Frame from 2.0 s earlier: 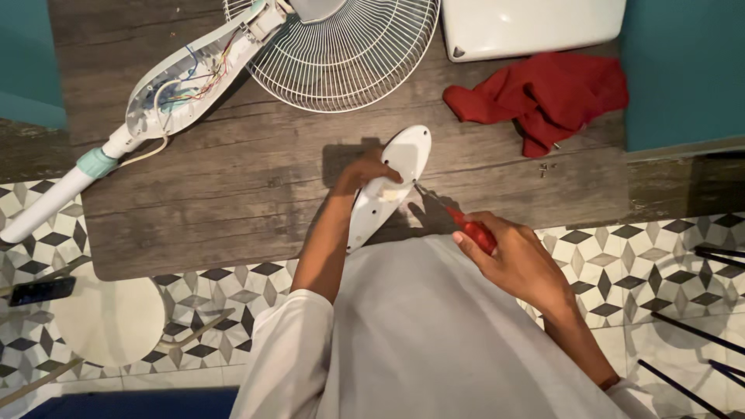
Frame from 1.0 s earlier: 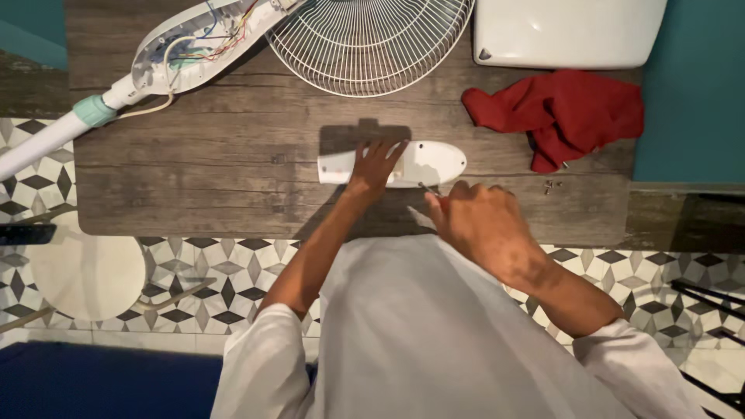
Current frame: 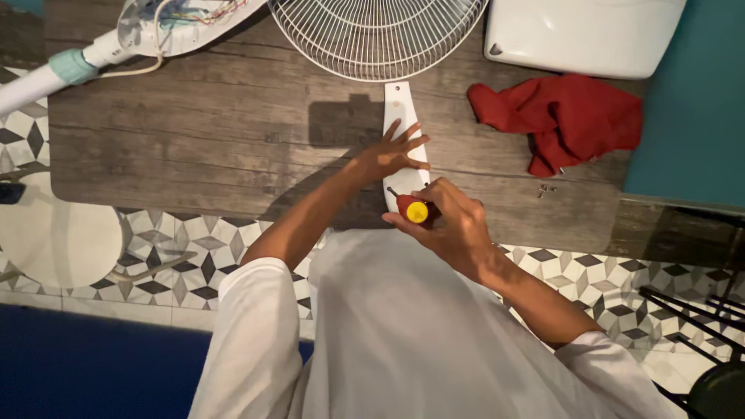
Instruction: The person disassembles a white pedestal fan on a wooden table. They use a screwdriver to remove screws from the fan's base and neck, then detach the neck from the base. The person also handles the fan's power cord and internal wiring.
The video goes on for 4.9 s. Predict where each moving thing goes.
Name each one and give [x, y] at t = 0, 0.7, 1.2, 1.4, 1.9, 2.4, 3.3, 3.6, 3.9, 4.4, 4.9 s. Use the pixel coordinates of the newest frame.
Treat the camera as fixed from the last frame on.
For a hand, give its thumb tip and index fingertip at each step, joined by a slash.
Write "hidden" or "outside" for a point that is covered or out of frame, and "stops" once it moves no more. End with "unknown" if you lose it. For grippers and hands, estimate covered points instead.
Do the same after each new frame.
red-handled screwdriver: [410, 207] [412, 212] [420, 206] [426, 214] [420, 216] [414, 226] [410, 219] [401, 223] [466, 248] [388, 206] [378, 207]
left hand: [406, 164]/[427, 168] [388, 180]/[425, 162] [416, 226]/[434, 175] [418, 228]/[435, 195] [426, 225]/[417, 190] [413, 233]/[411, 209] [421, 229]/[418, 208] [410, 231]/[404, 212] [463, 256]/[463, 228] [394, 212]/[405, 204] [397, 209]/[384, 199]
right hand: [388, 217]/[416, 196] [428, 221]/[405, 201] [428, 212]/[438, 174] [415, 223]/[414, 188] [397, 205]/[400, 196] [393, 211]/[397, 197] [401, 205]/[405, 191] [398, 213]/[396, 201] [397, 214]/[402, 200] [396, 205]/[397, 195] [395, 205]/[395, 195]

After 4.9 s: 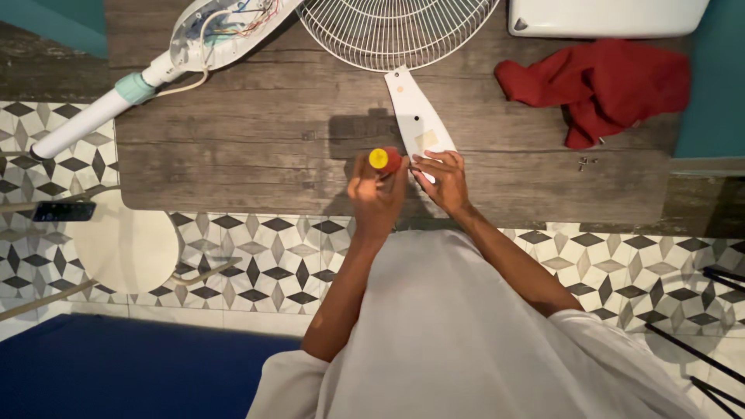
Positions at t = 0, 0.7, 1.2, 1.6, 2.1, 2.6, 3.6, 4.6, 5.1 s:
white oblong plastic cover: [423, 132] [417, 120] [420, 129] [419, 124] [424, 132] [419, 133] [419, 131] [422, 138] [394, 177]
red-handled screwdriver: [388, 161] [409, 158] [414, 161] [408, 157] [379, 151] [390, 167] [452, 176] [427, 177] [414, 224]
left hand: [405, 162]/[392, 152] [434, 156]/[424, 142] [416, 178]/[423, 149] [426, 169]/[438, 149] [398, 155]/[388, 147] [411, 176]/[404, 149] [423, 197]/[475, 146] [404, 147]/[433, 120] [386, 198]/[404, 153]
right hand: [415, 174]/[414, 164] [415, 178]/[414, 166] [418, 179]/[414, 166] [420, 181]/[423, 175] [419, 177]/[417, 166] [419, 185]/[419, 161] [423, 180]/[423, 151] [463, 200]/[429, 182] [424, 250]/[437, 234]

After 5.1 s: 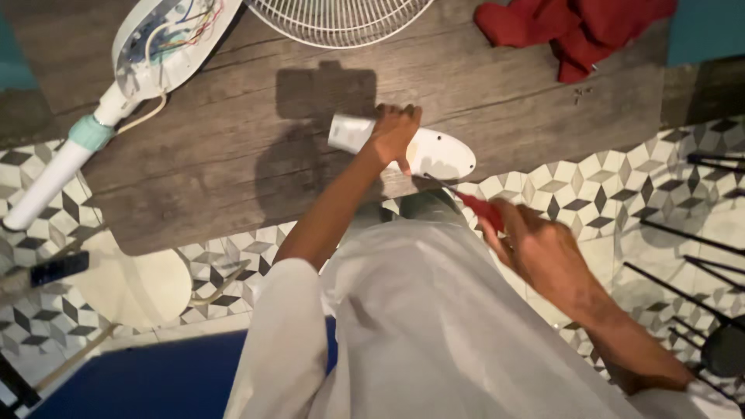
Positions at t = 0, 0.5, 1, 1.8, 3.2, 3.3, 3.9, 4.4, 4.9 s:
white oblong plastic cover: [407, 148] [368, 143] [338, 135] [334, 125] [333, 124] [334, 123] [333, 122] [333, 122] [340, 123]
red-handled screwdriver: [468, 200] [444, 205] [425, 173] [412, 181] [410, 182] [410, 182] [407, 181] [412, 178] [414, 186]
left hand: [404, 171]/[410, 119] [364, 163]/[366, 143] [342, 149]/[343, 134] [334, 143]/[336, 124] [333, 139]/[335, 121] [332, 139]/[333, 122] [333, 139]/[336, 121] [335, 138]/[336, 120] [338, 140]/[342, 121]
right hand: [486, 225]/[497, 206] [468, 239]/[462, 217] [452, 201]/[451, 178] [450, 196]/[436, 203] [433, 217]/[418, 191] [432, 217]/[412, 192] [428, 221]/[409, 178] [421, 215]/[411, 176] [420, 208]/[407, 179]

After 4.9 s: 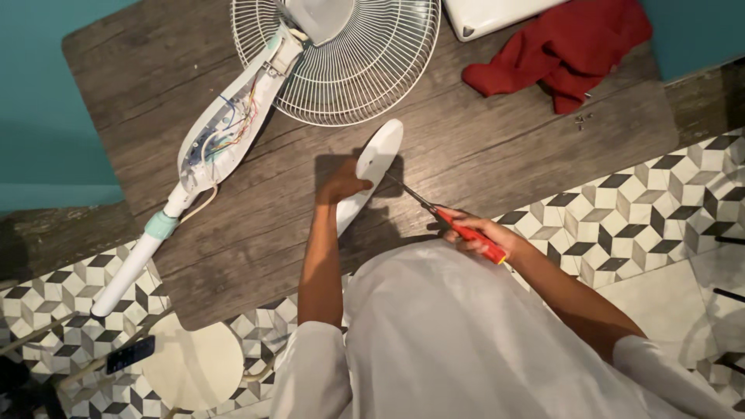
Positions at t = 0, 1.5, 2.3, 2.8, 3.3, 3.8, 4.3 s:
white oblong plastic cover: [371, 172] [394, 163] [415, 148] [439, 145] [436, 149] [438, 143] [441, 145]
red-handled screwdriver: [446, 216] [469, 215] [514, 188] [548, 154] [552, 139] [545, 146] [558, 141]
left hand: [372, 187]/[374, 170] [395, 183]/[397, 170] [424, 169]/[419, 142] [451, 164]/[441, 145] [451, 166]/[443, 147] [450, 161]/[443, 142] [453, 159]/[447, 138]
right hand: [455, 236]/[439, 211] [493, 251]/[471, 212] [561, 211]/[546, 183] [601, 171]/[581, 144] [595, 153]/[580, 124] [589, 156]/[564, 150] [599, 147]/[577, 135]

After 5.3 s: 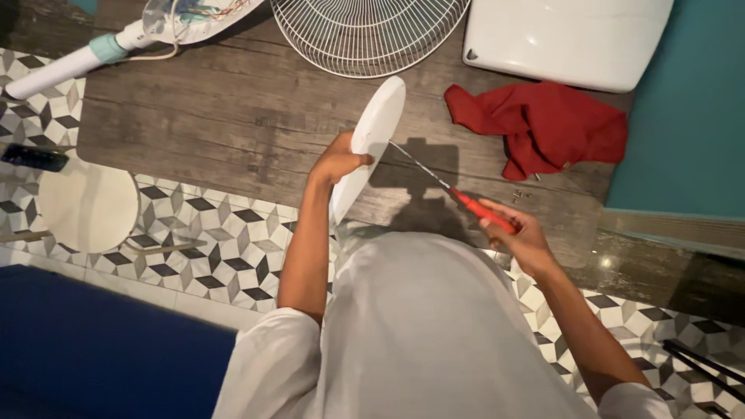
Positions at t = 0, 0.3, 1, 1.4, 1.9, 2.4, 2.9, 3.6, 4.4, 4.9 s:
white oblong plastic cover: [368, 144] [369, 143] [372, 144] [371, 152] [388, 158] [437, 162] [453, 169] [442, 154] stops
red-handled screwdriver: [455, 192] [455, 195] [465, 189] [484, 210] [508, 185] [479, 166] [471, 165] [372, 148] [279, 121] [301, 101]
left hand: [372, 162]/[377, 139] [371, 162]/[375, 141] [373, 163]/[377, 143] [376, 165]/[378, 148] [387, 172]/[390, 145] [441, 153]/[441, 147] [438, 191]/[440, 191] [282, 147]/[283, 143] [267, 144]/[269, 140] [195, 73]/[198, 71]
right hand: [484, 220]/[484, 197] [477, 228]/[480, 197] [495, 214]/[490, 193] [506, 241]/[511, 227] [485, 229]/[492, 212] [442, 202]/[464, 179] [449, 203]/[470, 178] [363, 176]/[381, 156] [289, 144]/[297, 137] [303, 127]/[310, 124]

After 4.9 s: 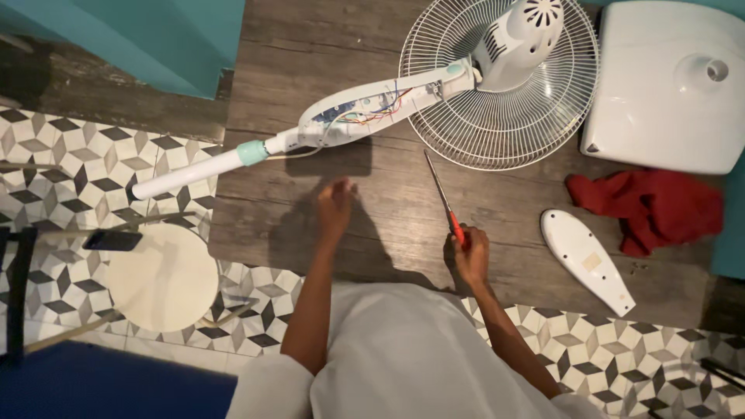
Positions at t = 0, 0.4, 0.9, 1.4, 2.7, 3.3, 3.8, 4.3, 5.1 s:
red-handled screwdriver: [449, 209] [418, 199] [391, 179] [378, 177] [376, 176] [373, 172] [377, 167] [375, 173] [382, 172]
left hand: [346, 185]/[345, 180] [353, 138]/[339, 116] [361, 146]/[361, 137] [369, 139]/[357, 109] [364, 145]/[357, 100] [364, 147]/[356, 101] [367, 139]/[361, 135] [392, 153]/[399, 155] [384, 148]/[398, 146]
right hand: [454, 237]/[461, 233] [414, 229]/[423, 222] [396, 210]/[400, 194] [381, 212]/[386, 194] [380, 204]/[381, 192] [382, 196]/[389, 183] [384, 212]/[389, 187] [394, 198]/[412, 189] [394, 211]/[397, 200]

